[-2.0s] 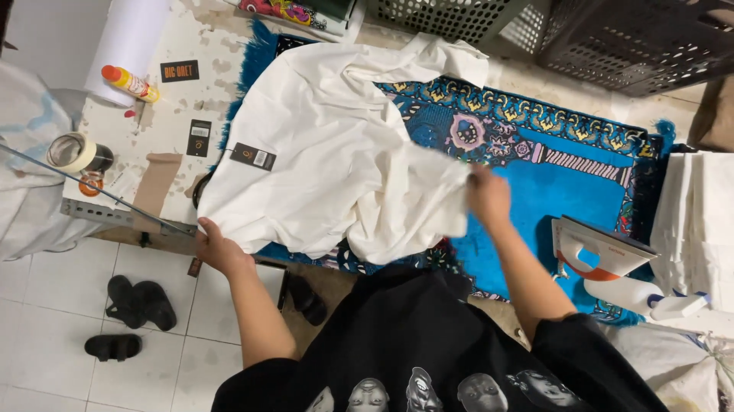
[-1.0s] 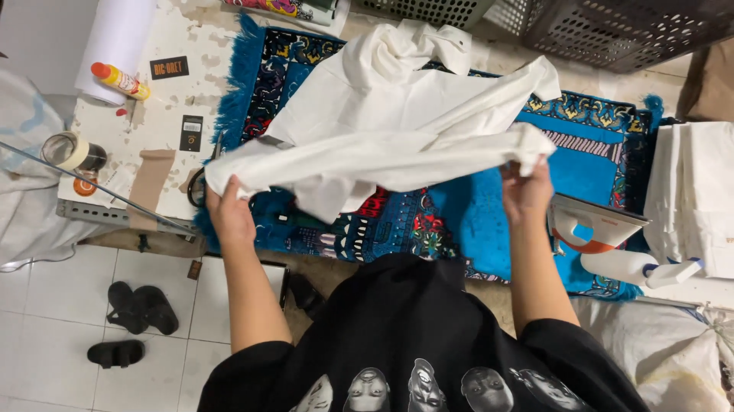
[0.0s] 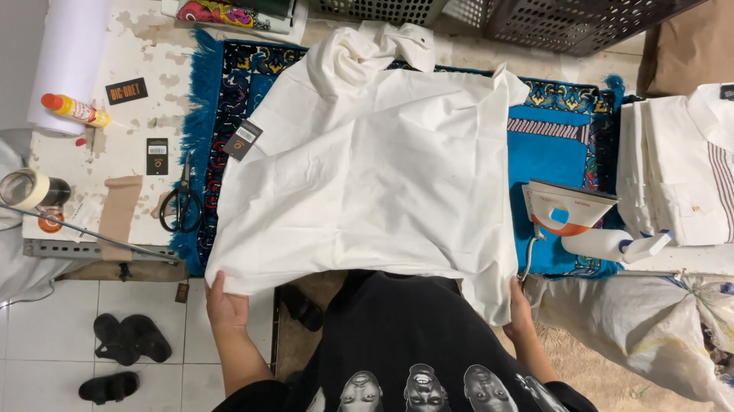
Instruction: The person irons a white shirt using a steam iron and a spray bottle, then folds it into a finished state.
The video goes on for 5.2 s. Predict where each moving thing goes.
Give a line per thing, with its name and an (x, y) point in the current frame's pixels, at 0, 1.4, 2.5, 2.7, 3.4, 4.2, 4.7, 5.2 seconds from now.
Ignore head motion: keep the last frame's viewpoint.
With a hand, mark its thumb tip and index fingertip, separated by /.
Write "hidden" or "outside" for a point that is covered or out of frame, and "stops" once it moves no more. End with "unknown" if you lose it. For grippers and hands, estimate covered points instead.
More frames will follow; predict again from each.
white shirt with hang tag: (367, 177) (357, 136) (365, 159) (359, 158) (365, 157) (372, 162) (365, 155) (368, 162)
white and orange iron: (565, 209) (565, 209) (565, 209) (565, 209) (568, 214) (605, 184) stops
left hand: (219, 265)/(214, 253) (248, 217)/(223, 196) (222, 302)/(224, 301) (215, 254)/(205, 254) (191, 258)/(191, 254) (210, 238)/(203, 248) (211, 232)/(205, 237) (201, 234)/(198, 237)
right hand: (514, 275)/(500, 275) (497, 235)/(509, 237) (510, 256)/(521, 257) (509, 262)/(523, 260) (548, 225)/(573, 232) (590, 190)/(612, 203) (504, 243)/(531, 249) (516, 250)/(524, 264)

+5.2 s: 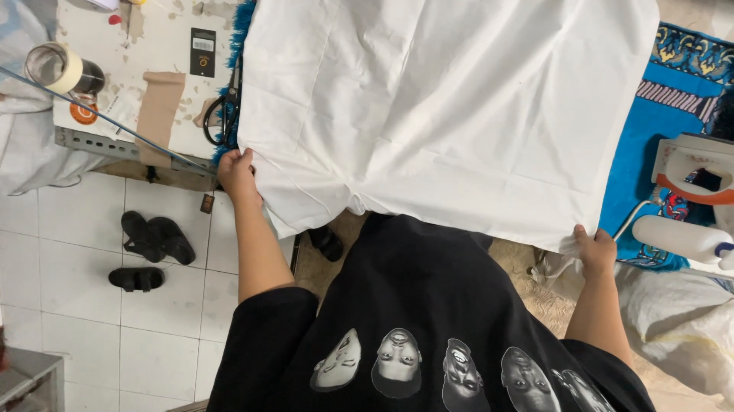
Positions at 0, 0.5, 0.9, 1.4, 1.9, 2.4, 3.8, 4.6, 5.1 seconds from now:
white shirt with hang tag: (436, 97) (430, 97) (459, 51) (464, 65) (457, 96) (443, 108) (455, 105) (442, 103) (446, 105)
left hand: (247, 151)/(243, 153) (300, 158)/(285, 149) (273, 28)/(276, 42) (316, 95)/(293, 105) (296, 155)/(290, 146) (329, 254)/(316, 231) (265, 122)/(262, 120) outside outside
right hand: (580, 225)/(583, 241) (581, 229)/(591, 235) outside/(721, 123) (680, 192)/(677, 197) (611, 232)/(615, 237) (606, 231)/(613, 234) (581, 215)/(594, 210) (705, 2)/(710, 5) (691, 25)/outside

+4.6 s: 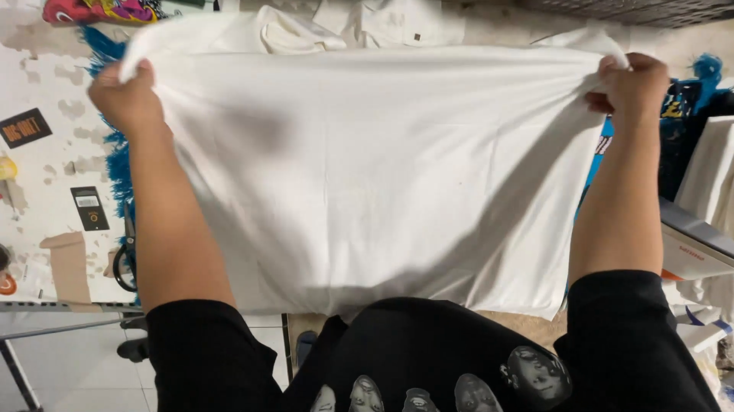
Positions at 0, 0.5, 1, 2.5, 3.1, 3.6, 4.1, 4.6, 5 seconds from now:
white shirt with hang tag: (373, 166) (379, 163) (379, 163) (373, 165) (361, 162) (358, 154) (378, 179) (389, 181) (385, 184)
left hand: (143, 62)/(136, 63) (206, 51)/(128, 48) (217, 274)/(187, 270) (223, 311)/(213, 312) (225, 309)/(223, 309) (244, 313)/(232, 319) (242, 329)/(241, 324) (222, 327)/(209, 324) (213, 200)/(185, 191)
right hand: (604, 59)/(613, 57) (590, 92)/(636, 82) (519, 279)/(542, 262) (551, 311)/(564, 305) (531, 296)/(546, 294) (577, 308)/(576, 309) (550, 311)/(548, 311) (554, 305)/(559, 307) (571, 150)/(594, 137)

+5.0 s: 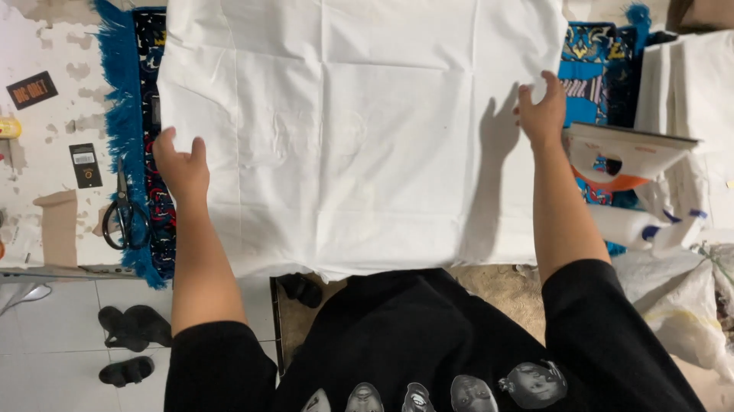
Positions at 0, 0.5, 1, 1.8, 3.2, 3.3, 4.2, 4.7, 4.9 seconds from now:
white shirt with hang tag: (361, 132) (357, 130) (364, 114) (351, 116) (359, 127) (357, 125) (357, 135) (364, 127) (368, 121)
left hand: (197, 140)/(172, 131) (161, 64)/(158, 67) unknown
right hand: (528, 87)/(547, 75) (542, 41)/(561, 50) unknown

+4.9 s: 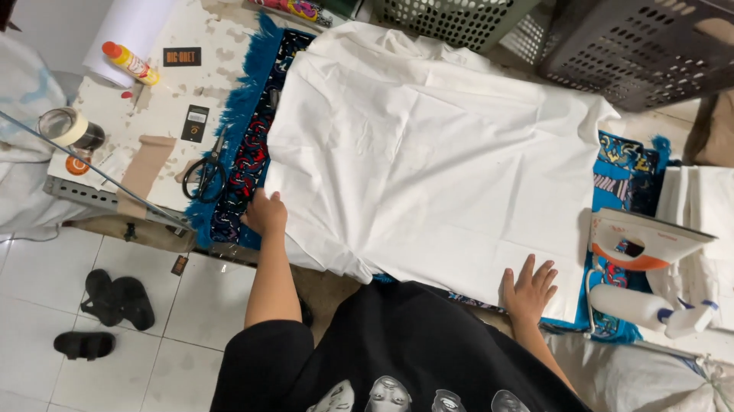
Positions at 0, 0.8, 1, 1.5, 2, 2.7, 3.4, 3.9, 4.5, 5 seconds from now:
white spray bottle with blue nozzle: (645, 310) (645, 310) (645, 310) (645, 310) (645, 310) (645, 310) (592, 350) (468, 336) (374, 294) (351, 297)
left hand: (274, 193)/(266, 191) (390, 218)/(392, 195) (415, 236)/(416, 212) (322, 179)/(303, 163) (364, 171)/(356, 144) (326, 207)/(307, 186) (301, 338)/(273, 321) (277, 319)/(261, 314) (217, 356)/(217, 351) (221, 277)/(220, 279)
right hand: (508, 268)/(533, 255) (494, 269)/(519, 250) (492, 262)/(499, 241) (495, 260)/(517, 241) (510, 207)/(520, 187) (545, 279)/(567, 271) (602, 337)/(615, 327) (459, 327)/(462, 327) (350, 286)/(357, 271) (321, 287)/(328, 274)

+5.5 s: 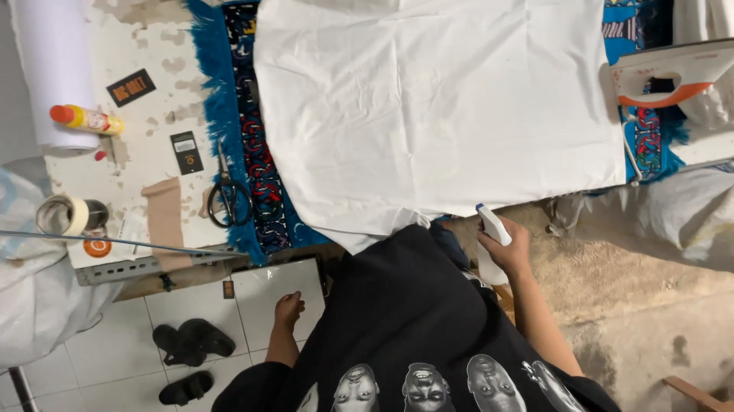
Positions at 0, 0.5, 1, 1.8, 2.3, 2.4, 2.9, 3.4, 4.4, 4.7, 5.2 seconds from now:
white and orange iron: (665, 78) (665, 78) (665, 78) (665, 78) (665, 78) (665, 78) (681, 60) (559, 157) (498, 151) (585, 110) (497, 145)
white spray bottle with blue nozzle: (492, 243) (543, 208) (611, 186) outside outside stops
left hand: (302, 288)/(300, 292) (292, 257)/(299, 262) (472, 199)/(468, 176) (477, 205)/(490, 182) (507, 202)/(501, 182) (507, 205)/(498, 181) (489, 206)/(481, 221) (439, 191)/(425, 177) (428, 188)/(400, 169) (430, 189)/(400, 168) (423, 194)/(392, 172)
right hand: (477, 236)/(483, 224) (537, 186)/(546, 188) (607, 164)/(619, 162) outside outside outside (669, 77)/(706, 63) (578, 145)/(577, 137) (504, 149)/(509, 151) (599, 95)/(605, 98) (521, 150)/(516, 139)

